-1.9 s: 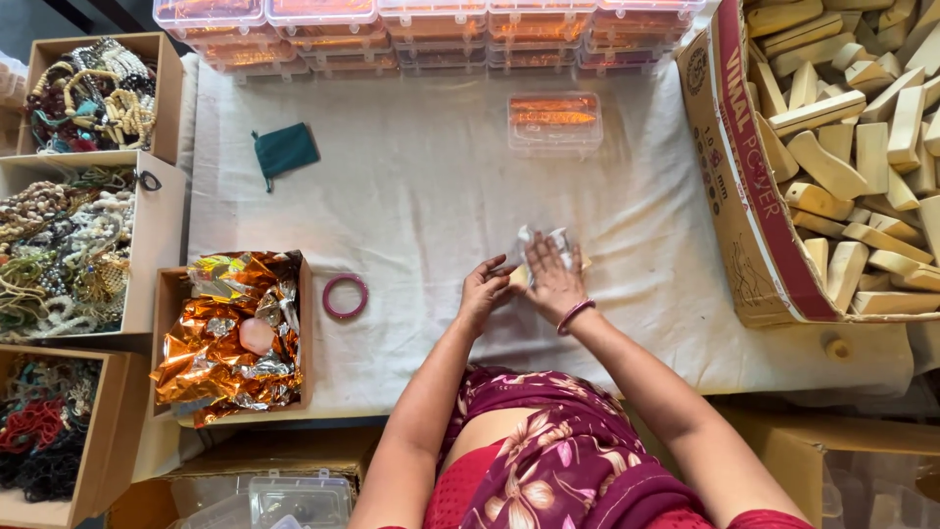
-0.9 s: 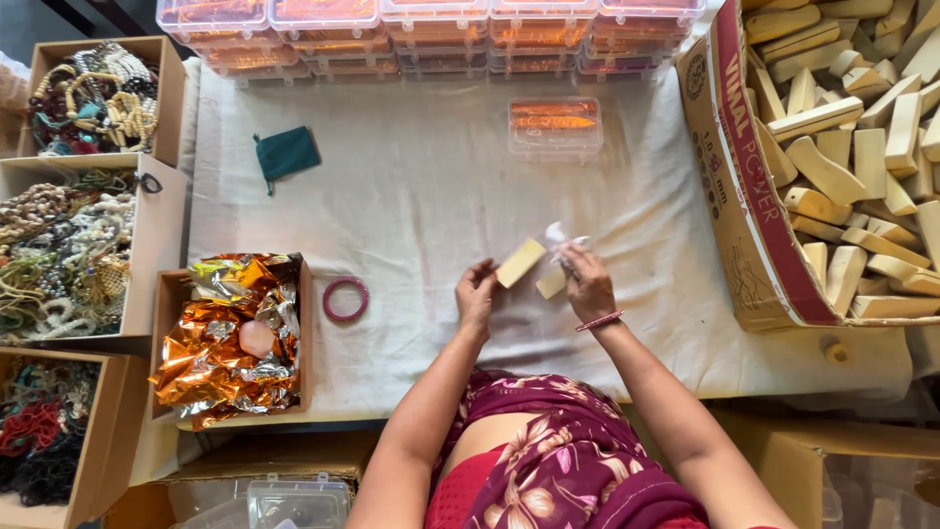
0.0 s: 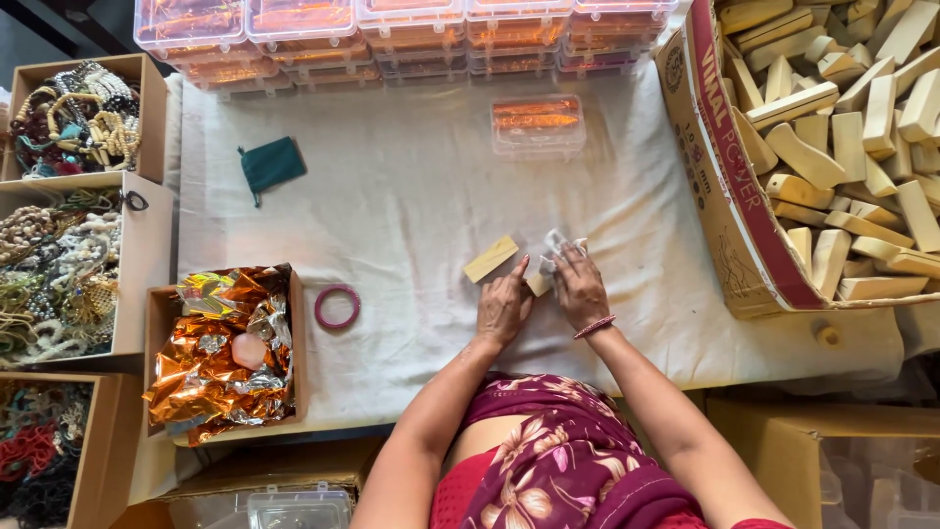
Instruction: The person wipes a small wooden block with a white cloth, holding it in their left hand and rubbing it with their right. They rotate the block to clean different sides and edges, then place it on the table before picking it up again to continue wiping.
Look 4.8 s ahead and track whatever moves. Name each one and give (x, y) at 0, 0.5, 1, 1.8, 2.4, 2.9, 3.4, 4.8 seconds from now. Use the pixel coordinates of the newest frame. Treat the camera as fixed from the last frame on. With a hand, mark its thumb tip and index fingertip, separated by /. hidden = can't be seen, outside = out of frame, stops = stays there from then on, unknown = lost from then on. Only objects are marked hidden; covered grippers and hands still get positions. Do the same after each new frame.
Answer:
white cloth: (560, 250) (544, 270) (541, 271) (540, 270) (541, 280) (556, 260) (540, 274) (525, 273)
small wooden block: (539, 282) (546, 272) (554, 261) (555, 270) (556, 277) (543, 301) hidden (486, 298)
left hand: (529, 297)/(522, 255) (532, 305)/(522, 252) (529, 304)/(517, 251) (532, 309)/(519, 256) (527, 311)/(519, 258) (529, 307)/(521, 259) (522, 309)/(520, 263) (502, 309)/(497, 280)
right hand: (550, 278)/(547, 255) (542, 290)/(537, 283) (541, 282)/(535, 274) (541, 289)/(534, 283) (541, 302)/(529, 294) (550, 288)/(544, 277) (547, 292)/(541, 281) (525, 309)/(515, 295)

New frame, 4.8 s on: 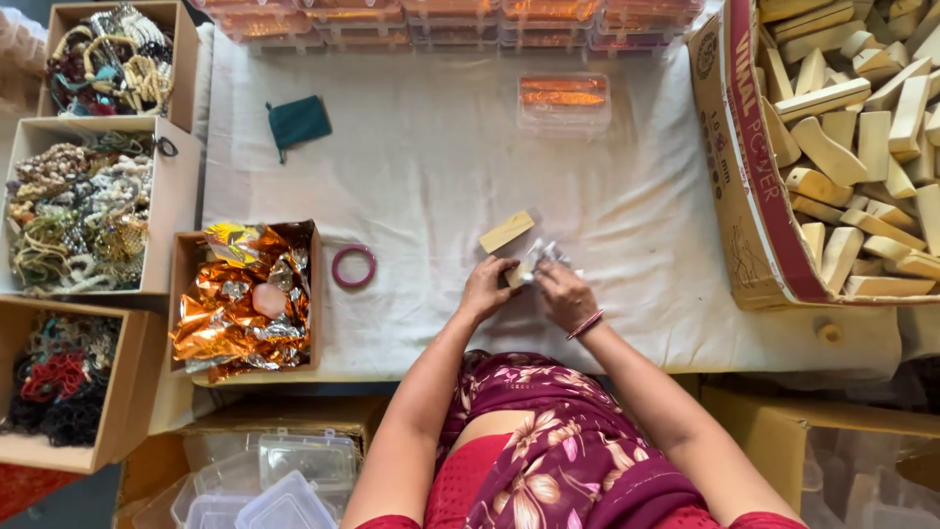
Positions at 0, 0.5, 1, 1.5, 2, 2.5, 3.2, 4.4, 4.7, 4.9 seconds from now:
white cloth: (546, 259) (555, 260) (568, 250) (558, 266) (563, 247) (538, 226) (541, 228) (525, 237) (544, 226) (528, 232)
small wooden block: (505, 231) (505, 231) (505, 231) (509, 233) (530, 239) (518, 248) hidden hidden (515, 263) hidden
small wooden block: (519, 275) (523, 275) (531, 270) (522, 260) (533, 247) (519, 257) hidden hidden (520, 273) hidden
left hand: (519, 291)/(516, 263) (519, 293)/(514, 266) (520, 289)/(517, 265) (501, 250)/(492, 229) (520, 267)/(520, 239) (515, 272)/(503, 246) (522, 266)/(511, 210) (504, 239)/(526, 248) (512, 245)/(529, 255) (511, 245)/(517, 258)
right hand: (542, 294)/(534, 279) (545, 285)/(538, 277) (556, 278)/(555, 267) (544, 279)/(547, 246) (547, 233)/(565, 229) (542, 236)/(543, 228) (532, 248)/(530, 232) (501, 282)/(509, 235) (519, 255)/(532, 218) (507, 270)/(513, 231)

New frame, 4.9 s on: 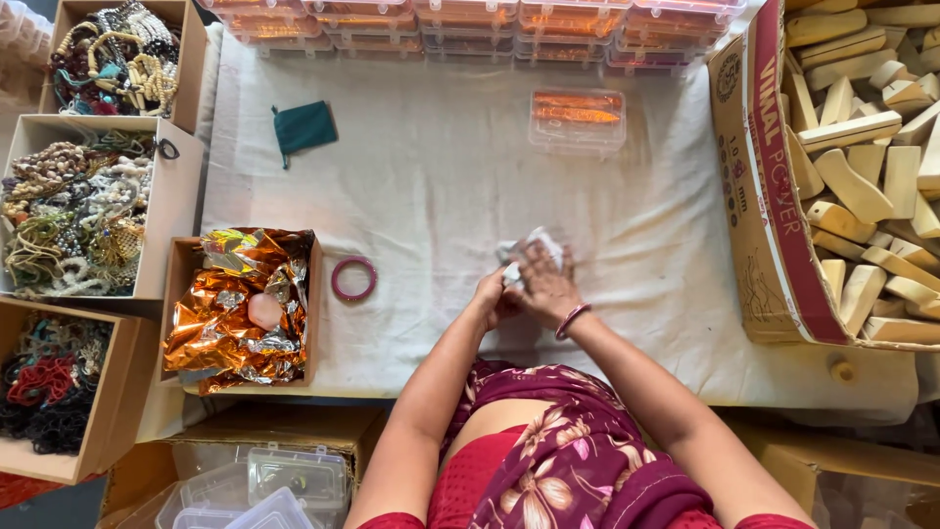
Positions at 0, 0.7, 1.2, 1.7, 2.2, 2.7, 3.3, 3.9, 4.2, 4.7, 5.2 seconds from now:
white cloth: (530, 251) (533, 258) (533, 257) (534, 250) (549, 240) (545, 243) (586, 269) (522, 264) (523, 260) (534, 244) (560, 241)
left hand: (512, 263)/(518, 276) (511, 264)/(527, 273) (511, 265)/(526, 275) (522, 292)/(509, 242) (523, 294)/(502, 246) (521, 295)/(498, 244) (527, 296)/(519, 259) (509, 259)/(521, 263) (509, 263)/(522, 263) (512, 265)/(522, 272) (524, 273)/(520, 254)
right hand: (508, 289)/(515, 250) (505, 303)/(517, 257) (512, 288)/(517, 250) (528, 281)/(527, 257) (538, 268)/(533, 245) (534, 266)/(536, 243) (585, 261)/(586, 262) (522, 293)/(517, 267) (502, 310)/(514, 260) (517, 281)/(527, 240) (571, 244)/(572, 231)

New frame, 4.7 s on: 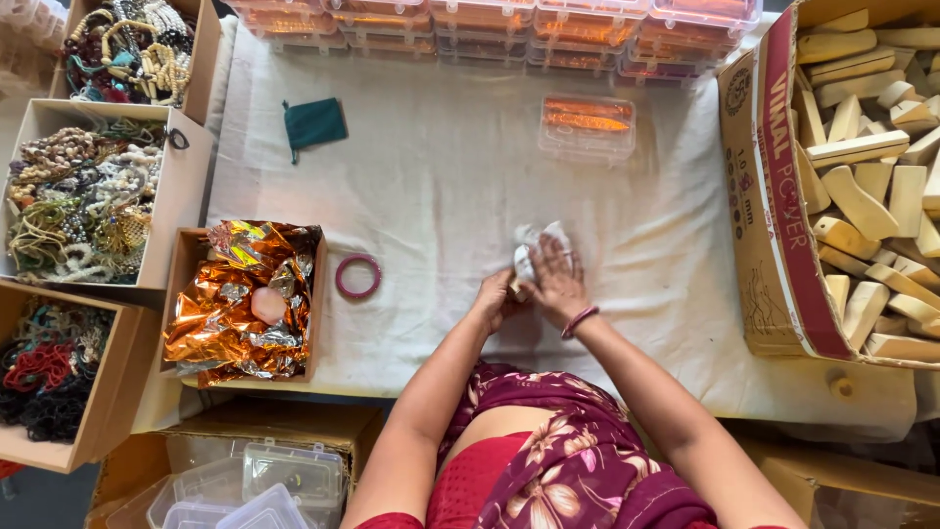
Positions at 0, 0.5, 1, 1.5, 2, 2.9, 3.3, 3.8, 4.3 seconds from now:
white cloth: (539, 247) (565, 245) (535, 250) (519, 257) (580, 224) (595, 235) (603, 279) (537, 279) (545, 278)
small wooden block: hidden (538, 267) (530, 268) (522, 268) (514, 268) (514, 268) (514, 268) (529, 258) (527, 257)
left hand: (515, 267)/(525, 274) (528, 275)/(524, 256) (514, 283)/(495, 242) (505, 275)/(494, 239) (462, 275)/(452, 254) (294, 293)/(287, 285) (513, 308)/(502, 267) (517, 294)/(515, 281) (520, 300)/(512, 291)
right hand: (520, 283)/(532, 242) (575, 249)/(577, 235) (534, 273)/(522, 254) (514, 290)/(502, 273) (573, 242)/(583, 224) (511, 253)/(511, 235) (608, 292)/(598, 271) (525, 303)/(526, 285) (543, 293)/(532, 285)

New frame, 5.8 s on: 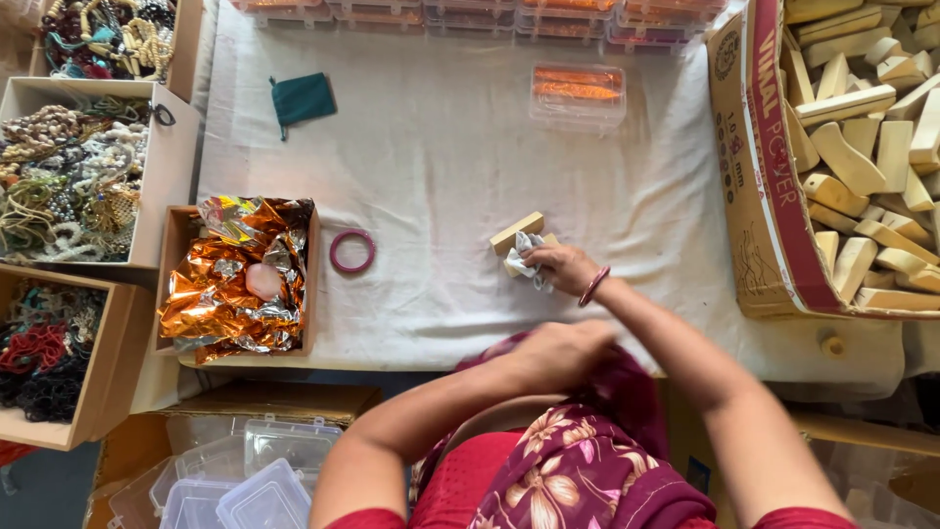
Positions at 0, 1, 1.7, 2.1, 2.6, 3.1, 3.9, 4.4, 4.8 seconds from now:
white cloth: (526, 259) (536, 260) (539, 252) (550, 245) (538, 249) (523, 215) (530, 228) (550, 188) (519, 227)
small wooden block: (515, 232) (515, 232) (515, 232) (515, 232) (524, 224) (503, 222) (519, 212) (509, 214) (501, 217)
small wooden block: (538, 251) (547, 245) (531, 252) (524, 255) (549, 226) stops
left hand: (611, 375)/(611, 340) (516, 280)/(514, 249) (520, 275)/(512, 252) (519, 275)/(514, 251) (504, 254)/(515, 241) (509, 230)/(505, 214) (512, 247)/(509, 212) (532, 224)/(531, 212) (495, 211)/(502, 201)
right hand: (541, 266)/(527, 257) (534, 277)/(524, 268) (541, 262)/(537, 255) (546, 261)/(539, 254) (543, 265)/(532, 256) (530, 242)/(524, 221) (542, 240)/(524, 224) (536, 210)/(536, 200) (507, 242)/(503, 229)

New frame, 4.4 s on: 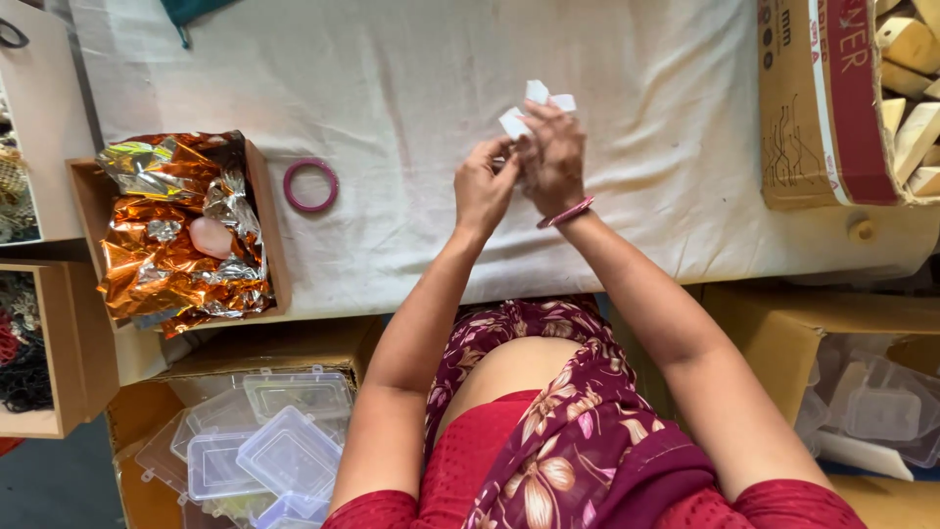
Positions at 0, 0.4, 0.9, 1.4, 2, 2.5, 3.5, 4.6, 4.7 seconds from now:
white cloth: (536, 110) (499, 168) (499, 215) (522, 163) (532, 147) (569, 104) (544, 183) (591, 154) (604, 149)
small wooden block: (488, 139) (479, 141) (469, 144) hidden hidden (544, 161) (476, 172) stops
small wooden block: (535, 173) (535, 173) (535, 173) hidden hidden hidden hidden (536, 260) (533, 261)
left hand: (517, 152)/(515, 135) (471, 135)/(479, 119) (462, 138)/(453, 116) (518, 154)/(526, 136) (511, 146)/(513, 120) (530, 165)/(537, 141) (524, 202)/(524, 191) (531, 261)/(549, 218) (513, 242)/(536, 224)
right hand: (520, 136)/(520, 122) (485, 184)/(479, 165) (501, 188)/(498, 157) (533, 166)/(539, 129) (525, 152)/(534, 125) (570, 110)/(577, 77) (529, 211)/(529, 179) (607, 124)/(612, 116) (621, 121)/(621, 114)

